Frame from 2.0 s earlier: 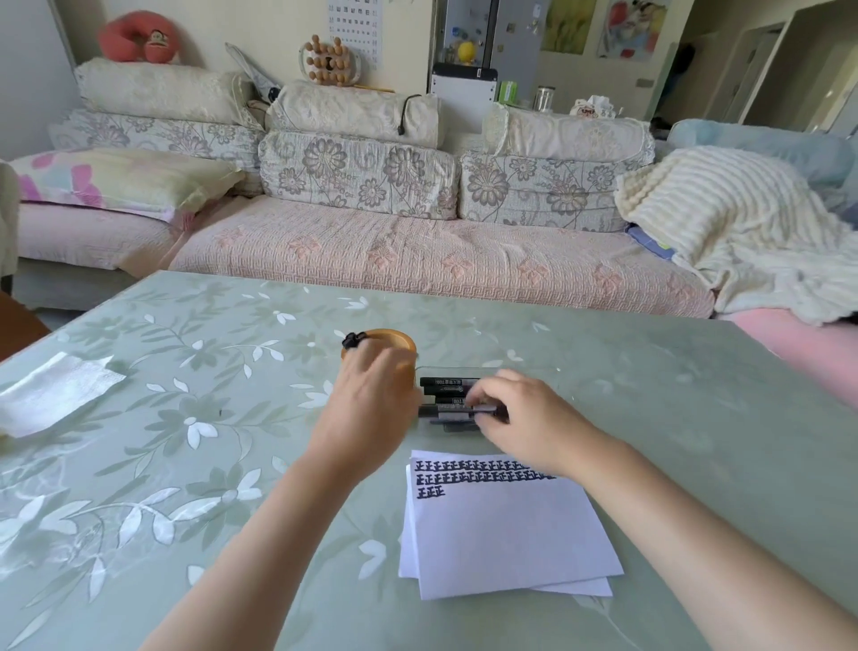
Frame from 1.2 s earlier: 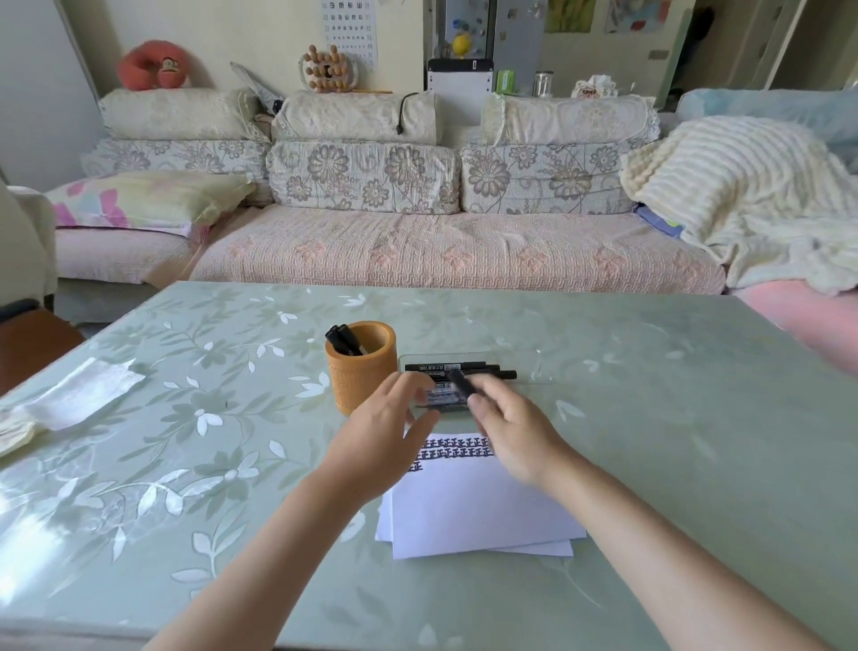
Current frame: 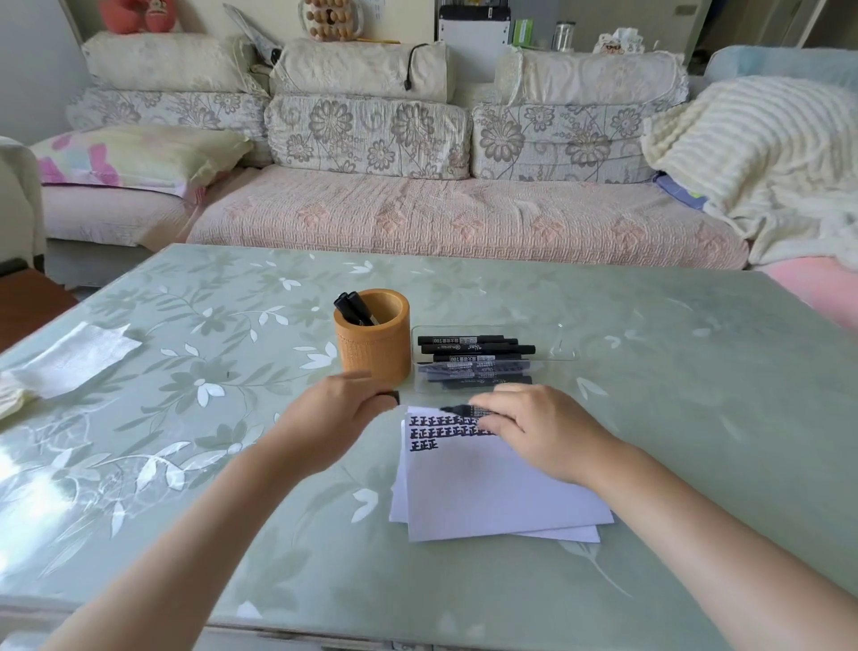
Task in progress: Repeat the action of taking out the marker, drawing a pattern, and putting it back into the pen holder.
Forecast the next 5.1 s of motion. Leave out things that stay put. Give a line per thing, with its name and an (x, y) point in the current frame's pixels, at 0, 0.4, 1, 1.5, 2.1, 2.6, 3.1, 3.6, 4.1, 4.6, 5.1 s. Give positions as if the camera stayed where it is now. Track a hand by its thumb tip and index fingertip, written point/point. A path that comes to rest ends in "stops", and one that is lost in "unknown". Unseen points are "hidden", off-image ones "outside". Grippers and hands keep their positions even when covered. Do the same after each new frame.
black marker: (485, 412) (494, 406) (483, 417) (486, 437) (486, 440) (486, 441) (485, 442) (495, 415) (468, 394) (463, 403) (450, 418)
black marker cap: (390, 396) (366, 424) (360, 412) (360, 412) (360, 412) (360, 412) (360, 412) (360, 412) (368, 410) (394, 401) (411, 418)
left hand: (391, 394)/(390, 405) (377, 422)/(377, 417) (426, 490)/(427, 463) (425, 498)/(429, 464) (423, 497)/(427, 464) (425, 496)/(429, 462) (424, 498)/(429, 463) (419, 468)/(424, 443) (368, 412)/(371, 404) (395, 407)/(400, 396) (415, 419)/(426, 414)
right hand: (481, 415)/(467, 406) (487, 410)/(464, 396) (464, 416)/(452, 397) (458, 439)/(475, 443) (460, 440)/(478, 445) (461, 444)/(479, 447) (456, 444)/(474, 447) (462, 418)/(470, 415) (486, 406)/(458, 418) (471, 409)/(455, 396) (453, 427)/(444, 411)

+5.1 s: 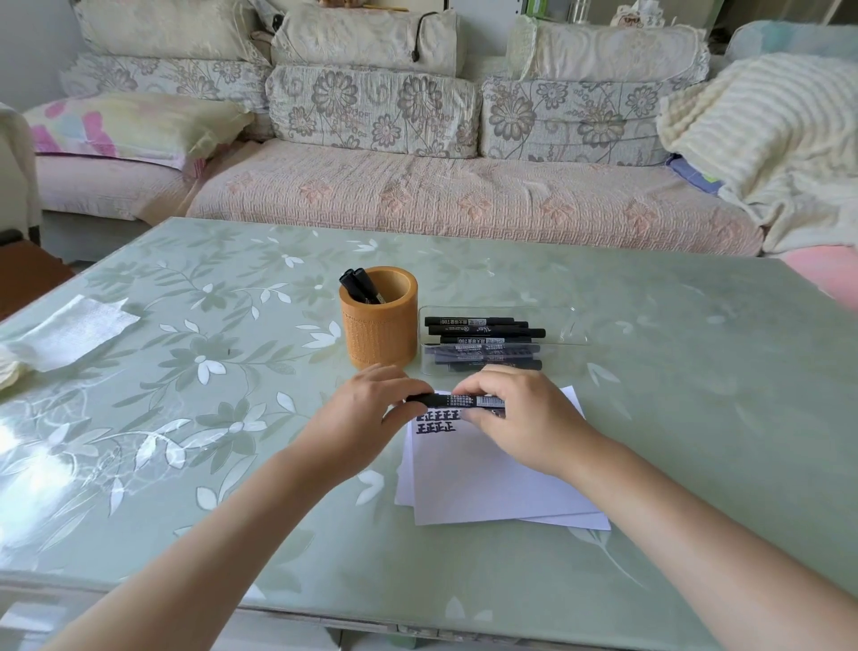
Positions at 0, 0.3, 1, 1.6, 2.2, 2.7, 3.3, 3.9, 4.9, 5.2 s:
black marker: (459, 401) (458, 406) (456, 287) (380, 282) hidden hidden hidden hidden hidden hidden
black marker cap: (420, 400) (428, 404) (452, 248) (373, 274) hidden hidden hidden hidden hidden hidden
black marker: hidden hidden hidden hidden hidden (456, 315) (496, 372) (492, 362) (474, 404) (488, 392)
black marker cap: hidden hidden hidden hidden hidden hidden (536, 378) (478, 351) (442, 400) (392, 384)
left hand: (422, 401)/(434, 397) (421, 404)/(431, 400) (344, 286)/(352, 254) (350, 279)/(357, 251) (386, 296)/(362, 248) (404, 292)/(402, 259) (461, 370)/(470, 356) (460, 362)/(466, 344) (443, 398)/(439, 402) (392, 386)/(399, 388)
right hand: (461, 410)/(453, 394) (453, 406)/(449, 410) (455, 291)/(442, 279) (382, 287)/(392, 302) (477, 326)/(468, 316) (467, 312)/(466, 311) (499, 388)/(493, 368) (501, 369)/(502, 383) (466, 404)/(472, 420) (487, 391)/(478, 386)

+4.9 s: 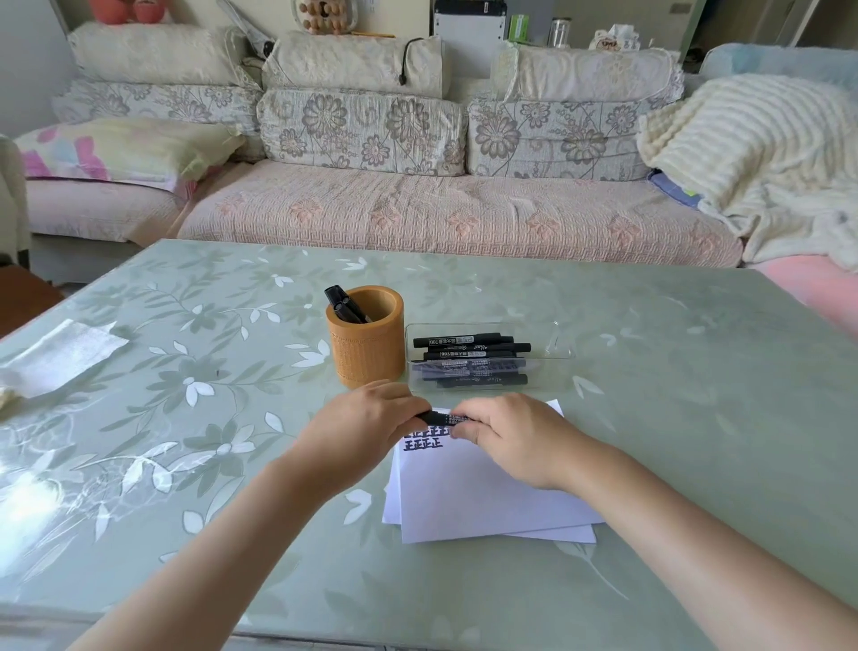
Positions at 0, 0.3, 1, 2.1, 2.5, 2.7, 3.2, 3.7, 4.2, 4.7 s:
black marker: (459, 420) (473, 408) (498, 402) (491, 434) (488, 438) (492, 436) (491, 439) (492, 440) (490, 401) (459, 401)
black marker cap: (426, 417) (378, 402) hidden (362, 418) (362, 418) (362, 418) (362, 418) (362, 418) (362, 418) (373, 408)
left hand: (428, 416)/(425, 419) (379, 404)/(386, 405) (399, 433)/(399, 420) (424, 501)/(427, 469) (424, 500)/(427, 469) (424, 499)/(427, 468) (424, 500)/(427, 468) (424, 499)/(427, 468) (382, 423)/(387, 407) (370, 417)/(370, 410)
right hand: (451, 420)/(457, 436) (472, 406)/(463, 402) (487, 418)/(454, 391) (464, 432)/(484, 437) (457, 437)/(483, 439) (462, 436)/(486, 438) (463, 440)/(485, 441) (462, 444)/(485, 443) (476, 404)/(449, 383) (467, 407)/(455, 399)

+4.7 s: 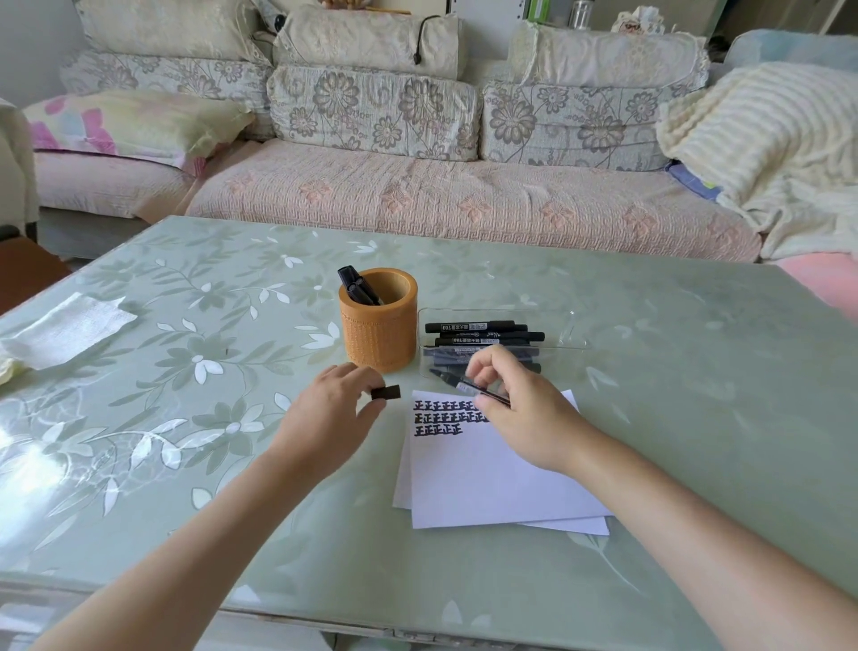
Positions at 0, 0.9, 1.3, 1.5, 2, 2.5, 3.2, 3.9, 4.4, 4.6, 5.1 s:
black marker: (473, 388) (456, 409) (454, 403) (446, 394) (409, 245) (377, 288) hidden hidden hidden hidden hidden
black marker cap: (385, 392) (417, 407) (424, 399) (428, 388) (416, 208) (370, 280) hidden hidden hidden hidden hidden
black marker: hidden hidden hidden hidden hidden hidden hidden (457, 330) (482, 398) (480, 391) (496, 352)
black marker cap: hidden hidden hidden hidden hidden hidden hidden hidden (520, 406) (526, 395) (485, 335)
left hand: (381, 401)/(381, 394) (414, 406)/(423, 407) (417, 393)/(422, 399) (415, 370)/(418, 369) (358, 294)/(353, 248) (363, 285)/(366, 249) (378, 306)/(384, 289) (428, 445)/(425, 386) (447, 407)/(453, 378) (434, 388)/(441, 383) (454, 379)/(449, 383)
right hand: (481, 394)/(469, 385) (458, 418)/(449, 405) (453, 405)/(441, 405) (451, 398)/(437, 392) (409, 246)/(407, 243) (383, 290)/(395, 316) (462, 333)/(493, 352) (463, 333)/(453, 322) (505, 408)/(473, 383) (494, 401)/(487, 372) (495, 357)/(481, 362)

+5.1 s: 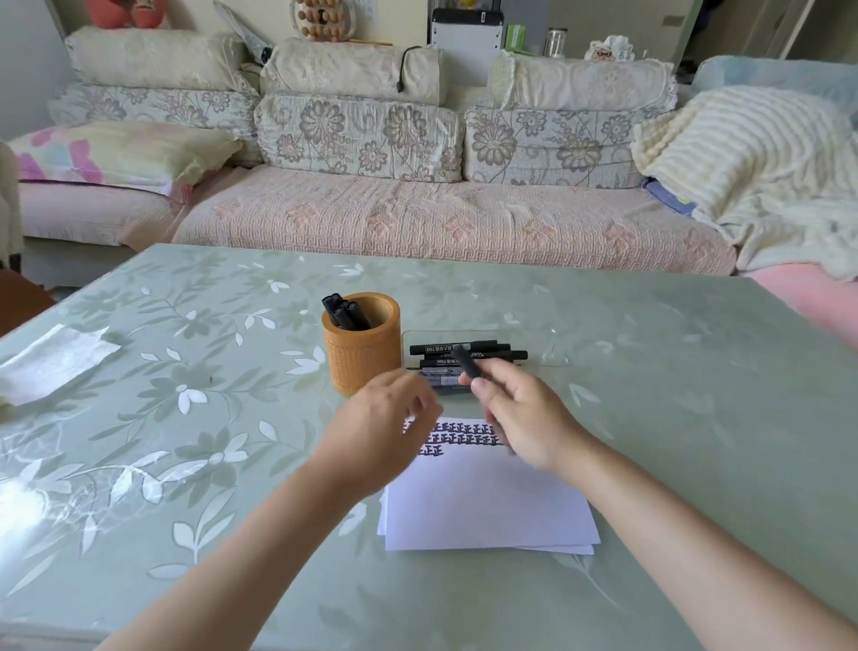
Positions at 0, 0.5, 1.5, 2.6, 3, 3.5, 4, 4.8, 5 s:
black marker: (476, 375) (459, 426) (485, 404) (496, 444) (490, 448) (490, 452) (494, 449) (500, 432) (500, 404)
black marker cap: (464, 358) (432, 423) (358, 424) (359, 437) stops
left hand: (434, 402)/(430, 407) (431, 425)/(434, 424) (362, 422)/(364, 414) (434, 512)/(435, 481) (432, 510)/(436, 481) (434, 512)/(438, 481) (434, 511)/(438, 480) (431, 507)/(437, 474) (394, 444)/(400, 426)
right hand: (476, 379)/(461, 384) (452, 423)/(460, 435) (483, 402)/(465, 372) (460, 444)/(479, 448) (457, 448)/(479, 452) (459, 452)/(483, 454) (462, 449)/(484, 453) (463, 431)/(477, 429) (477, 403)/(455, 387)

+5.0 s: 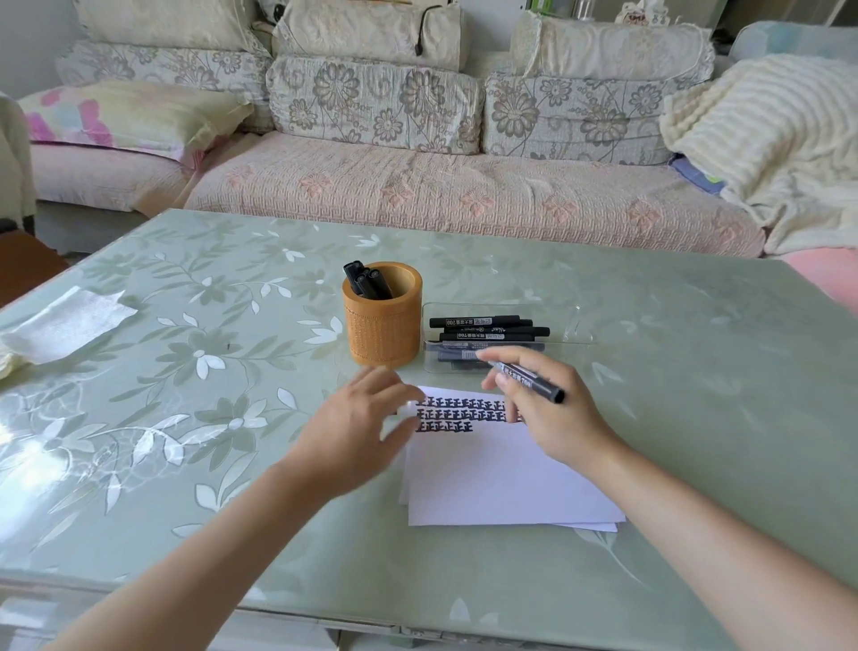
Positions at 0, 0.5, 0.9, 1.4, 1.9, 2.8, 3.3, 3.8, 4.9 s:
black marker: (527, 378) (485, 376) (477, 396) (458, 411) (461, 406) (396, 269) hidden hidden hidden
black marker cap: (383, 404) (389, 395) (411, 391) (418, 408) (436, 401) (392, 242) hidden hidden hidden
black marker: (475, 321) (475, 321) (475, 321) (475, 321) (475, 321) (475, 321) (475, 321) (471, 307) (506, 364)
left hand: (417, 415)/(422, 398) (386, 401)/(386, 396) (408, 402)/(409, 394) (421, 406)/(430, 407) (428, 391)/(433, 403) (362, 281)/(358, 252) (387, 300)/(354, 249) (384, 287)/(371, 248) (474, 364)/(478, 343)
right hand: (503, 378)/(481, 360) (490, 386)/(487, 376) (481, 402)/(469, 390) (463, 422)/(454, 405) (460, 409)/(451, 413) (394, 266)/(396, 263) (476, 301)/(457, 306) (469, 301)/(457, 293) (513, 368)/(508, 381)

